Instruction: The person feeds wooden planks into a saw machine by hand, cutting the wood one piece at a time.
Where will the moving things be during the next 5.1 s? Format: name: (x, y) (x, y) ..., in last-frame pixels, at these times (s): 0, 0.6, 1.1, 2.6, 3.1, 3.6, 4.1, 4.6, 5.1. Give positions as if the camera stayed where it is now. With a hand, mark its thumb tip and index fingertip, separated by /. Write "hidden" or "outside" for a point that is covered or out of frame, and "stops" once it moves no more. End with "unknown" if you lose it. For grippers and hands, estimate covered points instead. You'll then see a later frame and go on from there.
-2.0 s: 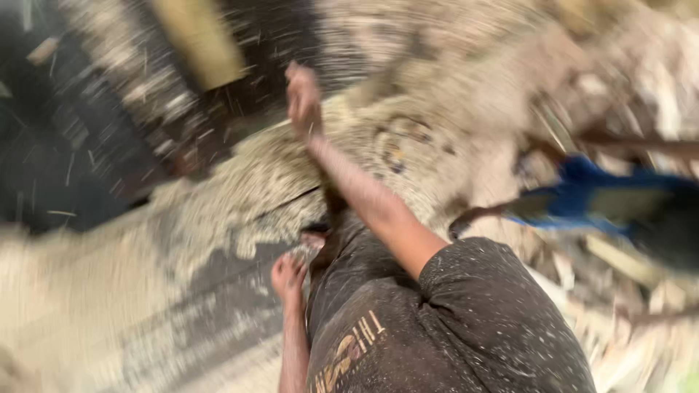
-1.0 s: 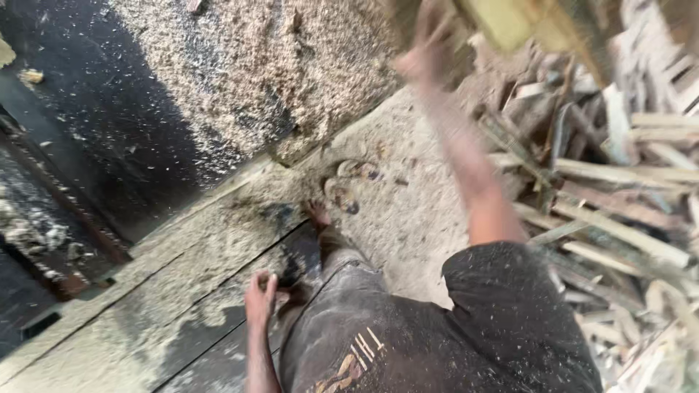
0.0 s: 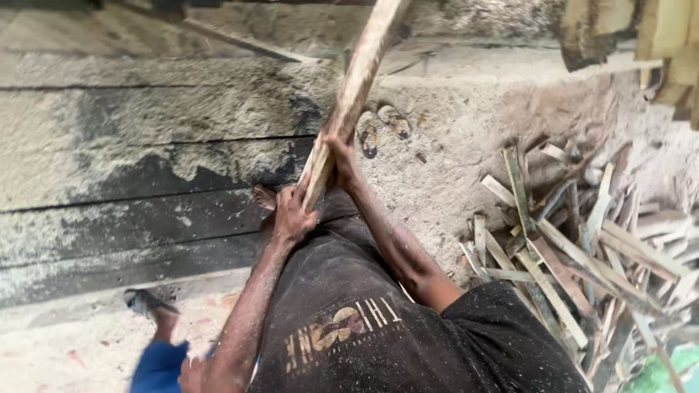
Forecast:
bark-edged wooden plank: (353, 93) (278, 77) (279, 61) (290, 47) (297, 18) outside outside outside outside
left hand: (312, 211)/(306, 173) (306, 201)/(282, 168) (302, 182)/(280, 154) (304, 153)/(300, 152) (313, 143)/(304, 136) (317, 104)/(303, 104) (309, 73)/(284, 76) (299, 76)/(296, 82) (297, 24)/(293, 23)
right hand: (325, 142)/(330, 129) (269, 135)/(301, 89) (271, 116)/(299, 62) (288, 123)/(312, 87) (291, 98)/(318, 65) (282, 59)/(313, 32) (276, 34)/(307, 10) (276, 41)/(301, 20) outside

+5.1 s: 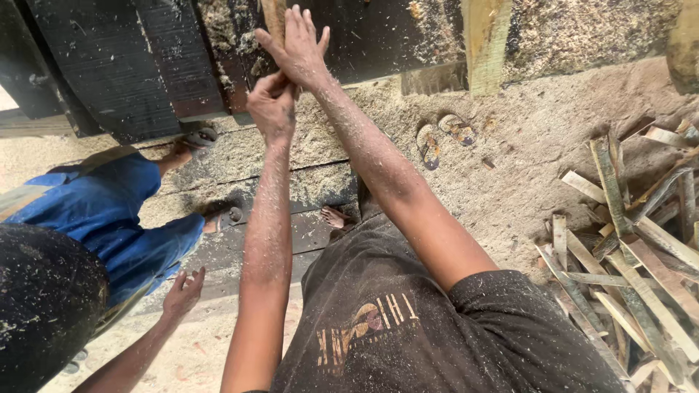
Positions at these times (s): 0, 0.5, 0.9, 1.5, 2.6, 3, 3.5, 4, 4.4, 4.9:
bark-edged wooden plank: (274, 20) (267, 26) (257, 11) hidden hidden hidden hidden hidden hidden hidden
thin pale wooden board: hidden hidden hidden hidden hidden (383, 8) (331, 66) (306, 140) (329, 248) (348, 128)
thick yellowish tapered plank: (487, 46) (487, 46) (479, 20) outside (469, 48) stops
left hand: (292, 78)/(288, 77) (274, 39)/(258, 53) (284, 52)/(272, 64) (390, 147)/(382, 127) (404, 171)/(402, 164) (350, 184)/(348, 189) (357, 157)/(325, 131) (306, 251)/(290, 217) (245, 354)/(243, 337) (354, 271)/(310, 218)
right hand: (267, 40)/(296, 15) (428, 72)/(455, 52) (459, 62)/(505, 36) (471, 51)/(518, 23) (406, 167)/(405, 155) (428, 85)/(428, 81) (360, 166)/(369, 162) (341, 146)/(332, 120) (357, 232)/(324, 228) (337, 149)/(344, 108)

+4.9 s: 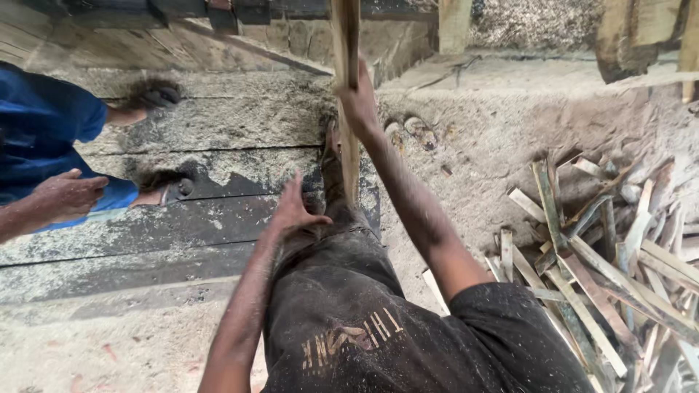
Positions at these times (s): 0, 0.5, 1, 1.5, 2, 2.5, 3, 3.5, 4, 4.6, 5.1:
thin pale wooden board: (347, 82) (298, 103) (272, 83) (272, 62) (278, 39) (283, 45) (283, 19) outside outside outside hidden
thick yellowish tapered plank: (454, 26) (454, 26) (454, 26) (454, 26) (454, 26) (454, 26) (454, 26) (454, 26) (454, 26) (444, 25) (351, 85)
left hand: (331, 222)/(296, 164) (315, 222)/(295, 191) (294, 199)/(275, 166) (293, 173)/(273, 143) (301, 137)/(277, 122) (292, 150)/(288, 147) (292, 119)/(289, 117) (290, 78)/(288, 75) (279, 34)/(276, 27) (345, 96)/(341, 94) (327, 177)/(319, 161)
right hand: (339, 87)/(352, 52) (285, 124)/(309, 89) (269, 100)/(281, 57) (272, 72)/(281, 32) (270, 71)/(292, 45) (283, 104)/(296, 83) (281, 75)/(292, 56) (278, 33)/(289, 14) (353, 72)/(355, 59) (418, 83)/(459, 53) (332, 150)/(355, 133)

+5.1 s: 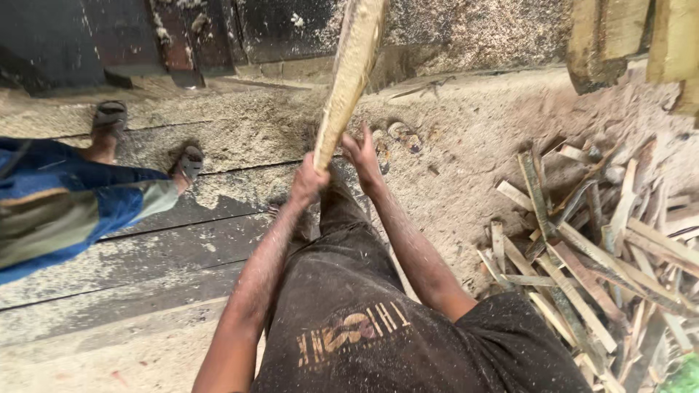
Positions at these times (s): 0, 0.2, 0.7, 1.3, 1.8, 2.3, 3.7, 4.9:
thick yellowish tapered plank: (352, 79) (340, 108) (263, 125) (237, 72) (230, 8) (235, 16) outside outside
left hand: (331, 172)/(321, 157) (321, 213)/(306, 191) (299, 243)/(276, 218) (277, 195)/(266, 179) (270, 154)/(260, 146) (256, 150)/(252, 143) (247, 42)/(241, 51) (285, 214)/(269, 209)
right hand: (336, 145)/(355, 126) (315, 148)/(345, 134) (262, 196)/(291, 161) (243, 137)/(273, 100) (232, 81)/(267, 52) (247, 103)/(272, 73) (230, 4)/outside (600, 83)/(613, 85)

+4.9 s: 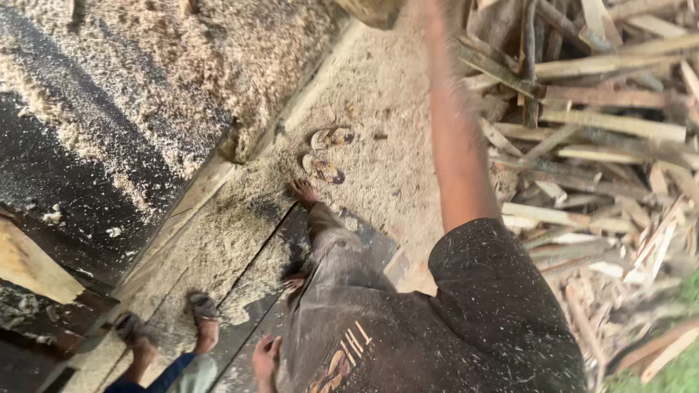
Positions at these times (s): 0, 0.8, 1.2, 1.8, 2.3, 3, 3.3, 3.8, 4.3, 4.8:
narrow yellow wooden plank: hidden (232, 150) (250, 199) (222, 236) (297, 224) (217, 288) (217, 290) (206, 277) (176, 264) (177, 259)
left hand: (282, 327)/(271, 328) (286, 221)/(259, 211) (300, 288)/(272, 261) (294, 295)/(274, 274) (306, 341)/(280, 303) (320, 343)/(280, 342) (313, 344)/(275, 337) (298, 331)/(265, 322) (252, 307)/(216, 304) (266, 313)/(231, 308)
right hand: outside (282, 259)/(280, 236) (243, 246)/(263, 203) (223, 270)/(224, 222) (280, 286)/(288, 281) (271, 332)/(251, 299) (261, 331)/(246, 292) (242, 321)/(226, 278) (182, 298)/(174, 251) (224, 310)/(214, 280)

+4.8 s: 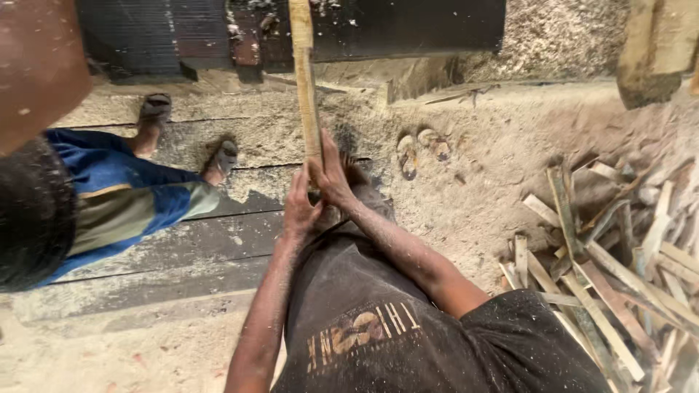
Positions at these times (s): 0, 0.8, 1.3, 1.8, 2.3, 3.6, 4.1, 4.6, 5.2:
narrow yellow wooden plank: (306, 82) (312, 42) (312, 8) outside outside hidden hidden hidden hidden
bark-covered slab with orange end: hidden hidden hidden hidden hidden (395, 112) (364, 134) (380, 136) (261, 141)
left hand: (325, 190)/(306, 161) (313, 130)/(313, 113) (309, 72)/(309, 56) (312, 47)/(302, 24) (307, 184)/(301, 186) (361, 154)/(358, 150) (351, 163)/(352, 164) (363, 183)/(345, 171) (211, 207)/(190, 215)
right hand: (310, 156)/(319, 126) (326, 97)/(328, 77) (319, 43)/(325, 24) (309, 33)/(320, 17) (521, 118)/(531, 110) (378, 175)/(362, 172) (340, 194)/(344, 202) (370, 181)/(375, 184) (364, 139)/(377, 106)

